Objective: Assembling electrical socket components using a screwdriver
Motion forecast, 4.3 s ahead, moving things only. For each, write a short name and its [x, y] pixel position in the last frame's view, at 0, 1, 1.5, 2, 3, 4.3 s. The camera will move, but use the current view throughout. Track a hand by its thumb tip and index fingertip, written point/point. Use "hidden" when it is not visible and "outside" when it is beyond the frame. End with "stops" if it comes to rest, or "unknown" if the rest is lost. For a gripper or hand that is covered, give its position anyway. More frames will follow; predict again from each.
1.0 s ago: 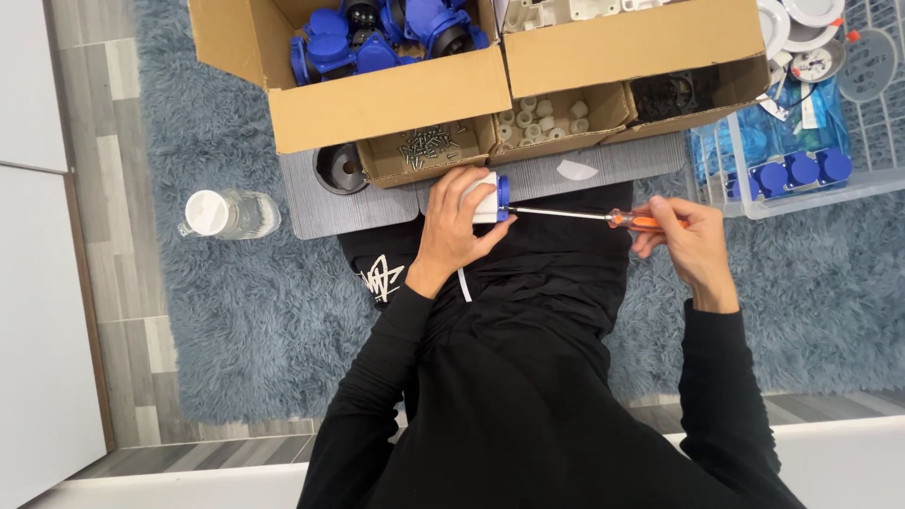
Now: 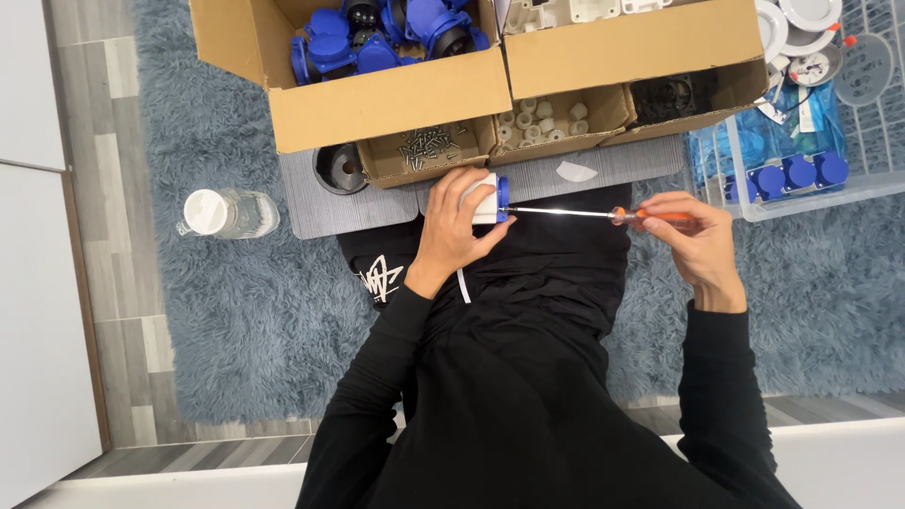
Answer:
orange-handled screwdriver: [615, 216] [619, 218] [607, 222] [614, 224] [630, 204] [619, 215]
small dark screw: [512, 209] [509, 207] [501, 217] [517, 217] [534, 170] [514, 208]
left hand: [511, 216]/[495, 185] [508, 221]/[494, 186] [499, 225]/[504, 201] [468, 202]/[477, 203] [510, 221]/[488, 171] [502, 219]/[491, 193]
right hand: [640, 221]/[647, 207] [644, 234]/[657, 222] [634, 236]/[646, 228] [641, 236]/[652, 230] [674, 221]/[676, 204] [680, 215]/[674, 204]

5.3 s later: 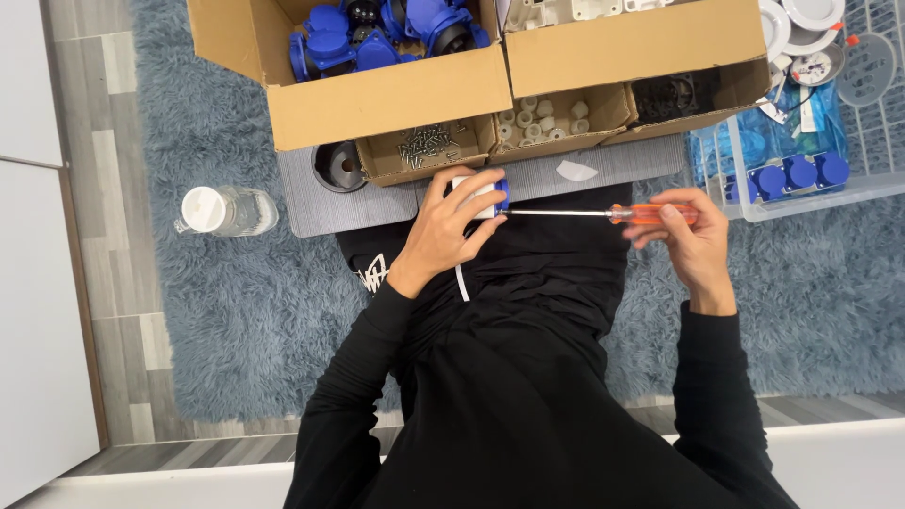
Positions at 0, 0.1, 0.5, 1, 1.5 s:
right hand: [667, 207]/[657, 197] [665, 206]/[651, 199] [643, 224]/[651, 211] [646, 210]/[645, 201] [656, 201]/[637, 200]

